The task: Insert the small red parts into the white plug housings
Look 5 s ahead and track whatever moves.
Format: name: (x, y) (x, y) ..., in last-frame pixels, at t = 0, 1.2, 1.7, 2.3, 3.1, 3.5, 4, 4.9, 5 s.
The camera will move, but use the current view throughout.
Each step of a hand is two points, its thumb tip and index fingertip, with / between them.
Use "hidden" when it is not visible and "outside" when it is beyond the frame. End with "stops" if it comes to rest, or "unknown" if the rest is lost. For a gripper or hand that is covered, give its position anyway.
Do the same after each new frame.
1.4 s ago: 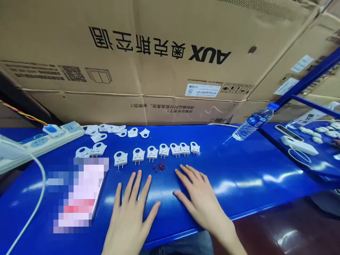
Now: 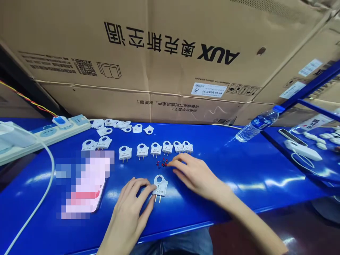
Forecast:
white plug housing: (160, 186) (164, 183) (164, 182) (164, 182) (167, 182) (185, 150) (198, 146) stops
small red part: hidden (168, 163) (165, 174) (163, 181) hidden hidden hidden hidden hidden
left hand: (152, 196)/(156, 187) (158, 194)/(162, 189) (157, 192)/(161, 186) (155, 192)/(163, 183) (157, 192)/(162, 185) (160, 193)/(160, 182) stops
right hand: (174, 170)/(167, 168) (172, 162)/(168, 162) (167, 173)/(166, 174) (165, 181)/(163, 180) (164, 201)/(159, 171) (187, 157)/(182, 143) (199, 151)/(193, 141) (189, 153)/(185, 138) (189, 151)/(186, 135)

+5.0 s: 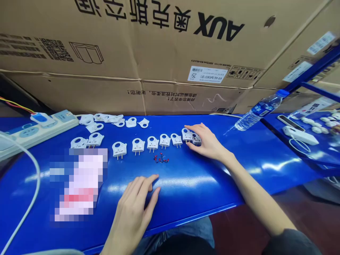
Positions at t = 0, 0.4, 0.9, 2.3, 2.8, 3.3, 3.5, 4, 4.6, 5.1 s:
white plug housing: (187, 135) (164, 175) (161, 177) (161, 177) (162, 178) (163, 178) (163, 178) (164, 175) (189, 137) (186, 139)
small red part: hidden hidden (167, 160) (160, 175) (159, 176) hidden hidden hidden hidden hidden
left hand: (159, 190)/(159, 176) (157, 189)/(157, 174) (157, 191)/(159, 184) (155, 188)/(156, 179) stops
right hand: (188, 143)/(184, 127) (167, 195)/(160, 169) (168, 167)/(167, 161) (160, 179)/(158, 177) (164, 175)/(156, 176) (164, 177)/(159, 177) (164, 177)/(158, 176) (163, 190)/(154, 163) (191, 143)/(185, 127) (189, 144)/(182, 131)

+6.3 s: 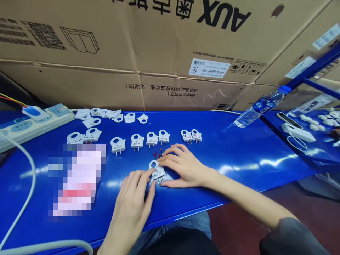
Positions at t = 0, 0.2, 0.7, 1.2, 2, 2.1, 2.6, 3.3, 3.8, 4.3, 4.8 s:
white plug housing: (157, 171) (157, 170) (159, 172) (164, 173) (163, 173) (164, 173) (164, 172) (163, 174) (164, 174) (165, 175) (166, 171)
small red part: hidden hidden (168, 155) (166, 152) (165, 149) (166, 150) (168, 154) (162, 169) hidden hidden hidden
right hand: (161, 186)/(157, 166) (161, 188)/(157, 156) (167, 159)/(169, 158) (173, 152)/(167, 152) (172, 153)/(165, 149) (172, 153)/(166, 150) (170, 156)/(169, 154) (163, 172)/(159, 169) (163, 174)/(159, 170) (163, 179)/(159, 174) (165, 185)/(160, 170)

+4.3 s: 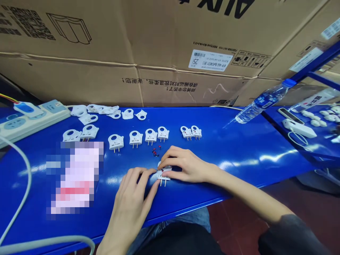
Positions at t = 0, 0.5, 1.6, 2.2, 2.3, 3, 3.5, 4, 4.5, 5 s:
white plug housing: (164, 172) (165, 168) (175, 133) stops
white plug housing: (163, 132) (163, 132) (163, 132) (163, 132) (163, 132) (157, 163) (156, 169) stops
small red part: hidden hidden hidden hidden hidden hidden hidden (163, 150) (155, 165) (156, 165)
left hand: (158, 181)/(157, 172) (158, 181)/(157, 172) (158, 181)/(157, 171) (157, 182)/(157, 171) (158, 182)/(157, 171) (152, 182)/(149, 167) (153, 181)/(155, 176) (152, 178)/(152, 171) (152, 178)/(150, 168) (151, 177)/(150, 166)
right hand: (163, 176)/(158, 171) (164, 183)/(159, 167) (178, 140)/(176, 127) (163, 147)/(162, 124) (162, 145)/(161, 123) (161, 181)/(156, 160) (163, 161)/(156, 150) (166, 150)/(164, 150) (156, 166)/(156, 165) (157, 165)/(157, 163)

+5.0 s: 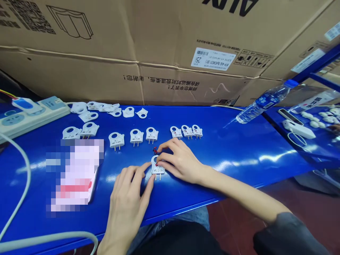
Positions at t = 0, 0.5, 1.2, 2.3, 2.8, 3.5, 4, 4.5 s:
white plug housing: (158, 166) (158, 166) (158, 166) (158, 166) (159, 167) (167, 136) (165, 133) (165, 134)
right hand: (158, 163)/(158, 162) (158, 163)/(159, 162) (159, 161)/(157, 161) (156, 182)/(151, 158) (158, 179)/(150, 158) (166, 144)/(162, 128) (165, 139)/(159, 125) (155, 140)/(148, 125)

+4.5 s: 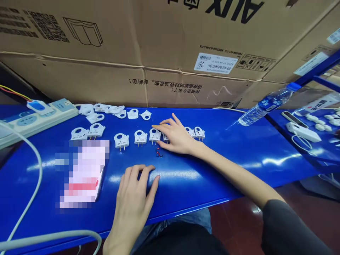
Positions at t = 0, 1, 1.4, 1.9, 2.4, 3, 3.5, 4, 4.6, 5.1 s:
white plug housing: (155, 135) (161, 166) (164, 168) (165, 168) (165, 169) (166, 170) (166, 171) (167, 171) (169, 172) (169, 173)
small red part: hidden (162, 153) (165, 154) (167, 159) (163, 160) (163, 158) (162, 167) hidden hidden hidden
left hand: (157, 176)/(154, 167) (158, 178)/(157, 171) (160, 180)/(158, 169) (161, 182)/(161, 169) (161, 181)/(161, 172) (163, 182)/(162, 173) (167, 183)/(158, 170) (166, 182)/(157, 166) stops
right hand: (158, 141)/(151, 127) (166, 157)/(162, 152) (168, 154)/(166, 155) (170, 160)/(171, 162) (166, 161)/(161, 162) (169, 157)/(161, 159) (163, 168)/(162, 167) (163, 169)/(163, 168) (165, 171)/(165, 170) (166, 170)/(166, 169)

